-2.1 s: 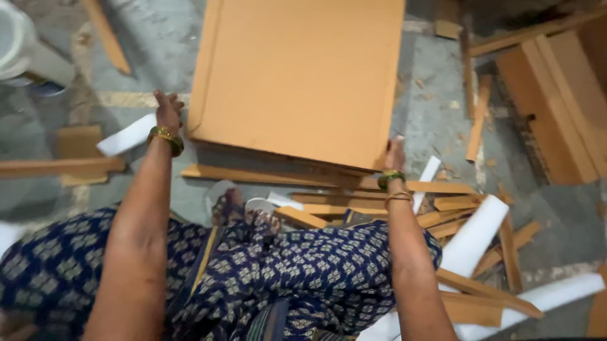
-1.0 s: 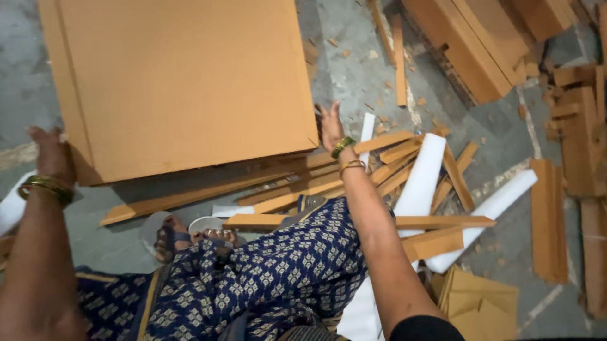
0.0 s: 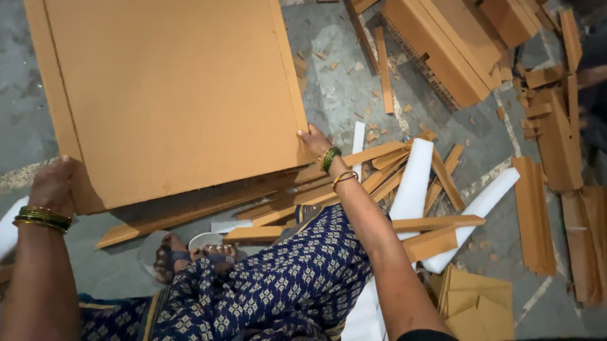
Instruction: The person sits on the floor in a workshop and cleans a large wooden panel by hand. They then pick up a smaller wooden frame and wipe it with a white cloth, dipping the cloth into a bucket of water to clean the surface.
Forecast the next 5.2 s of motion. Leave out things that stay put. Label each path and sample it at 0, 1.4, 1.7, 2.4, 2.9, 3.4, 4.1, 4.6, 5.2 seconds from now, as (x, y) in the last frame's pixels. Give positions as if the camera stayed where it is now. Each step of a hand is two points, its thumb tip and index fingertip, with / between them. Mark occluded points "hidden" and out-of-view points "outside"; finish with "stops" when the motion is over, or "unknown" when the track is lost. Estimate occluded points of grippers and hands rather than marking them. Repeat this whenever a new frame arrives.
left hand: (71, 161)/(79, 163) (98, 173)/(85, 171) (91, 179)/(76, 182) (52, 137)/(63, 151) (64, 133)/(69, 153) (65, 130)/(75, 124) (71, 97)/(69, 112) (62, 85)/(73, 97) (54, 32)/(61, 28)
right hand: (299, 130)/(297, 126) (317, 116)/(294, 116) (320, 122)/(296, 127) (295, 107)/(293, 110) (298, 104)/(299, 109) (291, 88)/(292, 91) (288, 71)/(286, 67) (288, 65)/(286, 60) (280, 21)/(283, 26)

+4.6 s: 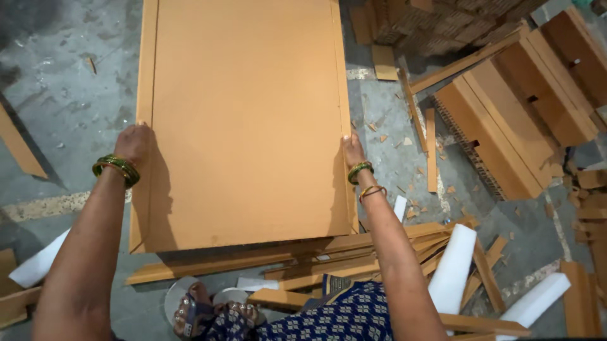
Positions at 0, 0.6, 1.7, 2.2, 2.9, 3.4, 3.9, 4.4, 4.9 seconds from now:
left hand: (148, 121)/(151, 132) (154, 77)/(160, 74) (140, 185)/(129, 199) (124, 187)/(135, 199) (143, 207)/(133, 202) (126, 160)/(130, 180) (137, 147)/(132, 175) (130, 127)/(130, 155) (143, 115)/(141, 140)
right hand: (344, 133)/(343, 128) (343, 93)/(345, 97) (344, 177)/(348, 179) (344, 185)/(345, 197) (351, 198)/(351, 207) (357, 178)/(351, 187) (347, 182)/(345, 188) (350, 160)/(349, 168) (348, 145)/(346, 163)

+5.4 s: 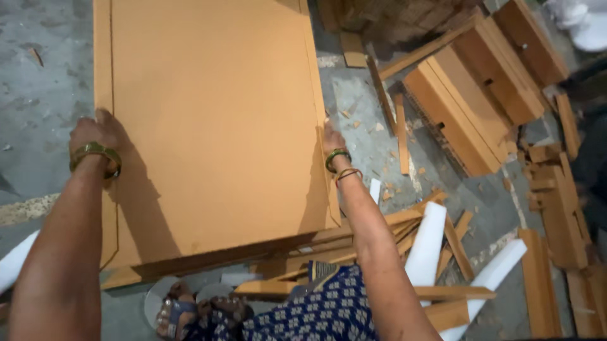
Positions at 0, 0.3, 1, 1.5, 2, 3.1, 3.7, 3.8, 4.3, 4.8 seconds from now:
left hand: (105, 105)/(99, 128) (114, 74)/(110, 102) (112, 62)/(107, 76) (122, 72)/(119, 85) (120, 188)/(108, 198) (107, 193)/(96, 200) (92, 181)/(98, 210) (97, 182)/(98, 203) (113, 193)/(115, 207) (122, 200)/(120, 205)
right hand: (326, 118)/(327, 130) (321, 98)/(323, 111) (314, 91)/(319, 99) (318, 93)/(320, 97) (324, 166)/(323, 168) (331, 174)/(334, 174) (330, 166)/(327, 174) (331, 166)/(327, 174) (329, 173)/(324, 178) (323, 180)/(323, 177)

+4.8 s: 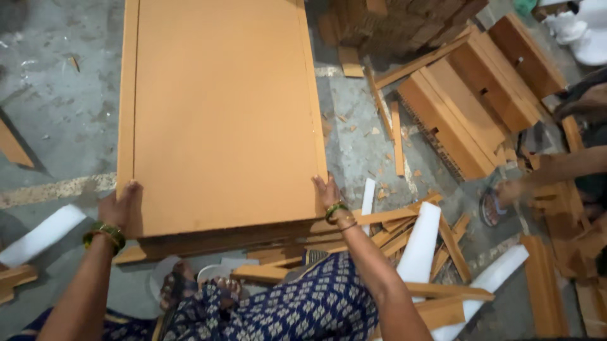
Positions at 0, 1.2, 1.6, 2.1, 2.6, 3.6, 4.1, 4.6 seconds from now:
left hand: (134, 187)/(132, 193) (131, 136)/(133, 145) (134, 138)/(135, 146) (127, 121)/(133, 120) (132, 116)/(127, 116) (172, 173)/(152, 143) (122, 154)/(131, 175) (113, 165)/(124, 179)
right hand: (316, 176)/(317, 174) (318, 122)/(312, 127) (316, 124)/(316, 129) (316, 112)/(317, 118) (315, 105)/(314, 113) (294, 156)/(308, 134) (324, 163)/(325, 167) (327, 163)/(325, 169)

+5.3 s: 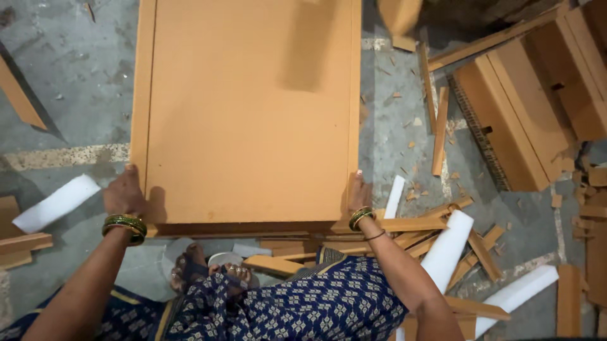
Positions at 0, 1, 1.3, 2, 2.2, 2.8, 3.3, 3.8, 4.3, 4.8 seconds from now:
left hand: (143, 174)/(135, 180) (125, 115)/(132, 146) (133, 118)/(132, 145) (135, 75)/(138, 109) (142, 76)/(138, 102) (144, 38)/(150, 67) (155, 35)/(151, 53) (164, 35)/(150, 39) (132, 151)/(126, 159) (135, 158)/(135, 170)
right hand: (358, 168)/(356, 179) (364, 146)/(359, 154) (366, 145)/(359, 155) (358, 117)/(352, 139) (361, 114)/(356, 135) (361, 87)/(357, 106) (357, 77)/(355, 88) (358, 73)/(365, 77) (356, 156)/(360, 158) (359, 164)/(353, 177)

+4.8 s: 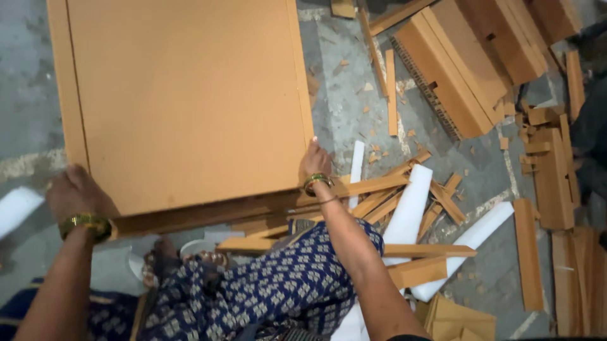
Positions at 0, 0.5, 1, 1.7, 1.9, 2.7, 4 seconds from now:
notched cardboard angle piece: (415, 273) (415, 273) (415, 273) (415, 273) (415, 273) (421, 272) (191, 141)
left hand: (74, 169)/(77, 183) (76, 167)/(77, 174) (85, 160)/(90, 175) (89, 160)/(90, 169) (81, 157)/(86, 164) (97, 165)/(86, 165) outside/(19, 165)
right hand: (314, 139)/(312, 154) (312, 136)/(309, 146) (312, 140)/(301, 147) (361, 165)/(360, 155) (440, 230)/(437, 230) (430, 275)/(424, 273) (275, 135)/(274, 133)

